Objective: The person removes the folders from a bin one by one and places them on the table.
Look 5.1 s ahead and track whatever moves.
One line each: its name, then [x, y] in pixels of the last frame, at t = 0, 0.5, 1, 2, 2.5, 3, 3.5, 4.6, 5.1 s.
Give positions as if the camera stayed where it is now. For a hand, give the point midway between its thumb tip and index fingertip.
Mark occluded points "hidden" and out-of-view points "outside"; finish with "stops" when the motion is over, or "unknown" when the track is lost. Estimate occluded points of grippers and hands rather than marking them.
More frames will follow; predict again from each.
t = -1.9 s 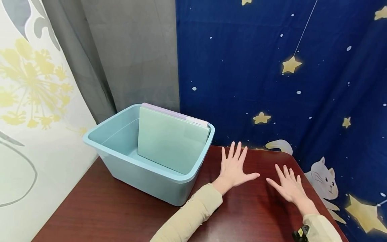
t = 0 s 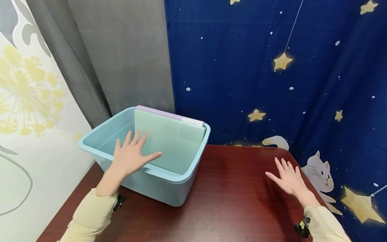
left hand: [149, 143] [124, 144] [111, 150] [104, 152] stops
right hand: [269, 166] [270, 167] [268, 164] [250, 154] [243, 149] [231, 139] [220, 135] [207, 130] [200, 130]

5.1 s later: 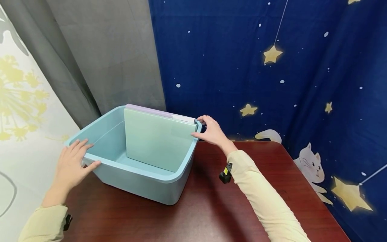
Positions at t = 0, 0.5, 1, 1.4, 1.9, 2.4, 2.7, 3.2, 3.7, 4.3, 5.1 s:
mint green folder: [158, 140] [158, 140] [158, 140] [158, 139] [157, 140] [156, 140] [156, 140] [155, 140] [156, 135] [157, 124] [163, 105]
right hand: [191, 128] [187, 126] [185, 126] [185, 126] [179, 129] [177, 126] [176, 125] [174, 123] [178, 120] [185, 113] [198, 106]

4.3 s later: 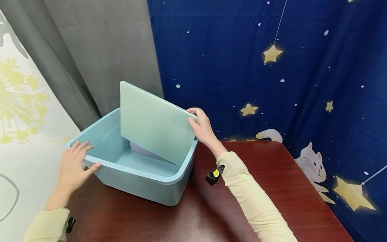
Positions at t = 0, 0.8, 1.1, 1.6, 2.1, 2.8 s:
mint green folder: [157, 125] [163, 106] [166, 101] [172, 92] [185, 85] [204, 80]
right hand: [185, 114] [198, 107] [203, 106] [213, 105] [227, 104] [247, 107]

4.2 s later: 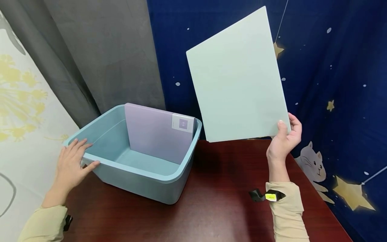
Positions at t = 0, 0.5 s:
mint green folder: [238, 83] [243, 95]
right hand: [281, 117] [285, 125]

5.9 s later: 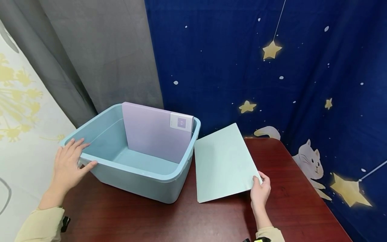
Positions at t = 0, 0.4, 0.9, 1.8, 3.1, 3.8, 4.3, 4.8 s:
mint green folder: [225, 165] [224, 165] [223, 166] [219, 168] [212, 164] stops
right hand: [254, 175] [252, 175] [250, 176] [247, 180] [249, 172] [245, 158] [239, 143] [229, 127]

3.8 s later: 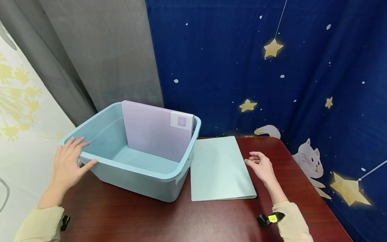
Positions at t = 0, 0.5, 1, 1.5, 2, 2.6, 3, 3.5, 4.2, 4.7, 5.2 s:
right hand: [245, 157] [239, 142] [229, 126] [220, 111] [205, 107] [189, 105] [180, 107] [175, 112] [172, 116] stops

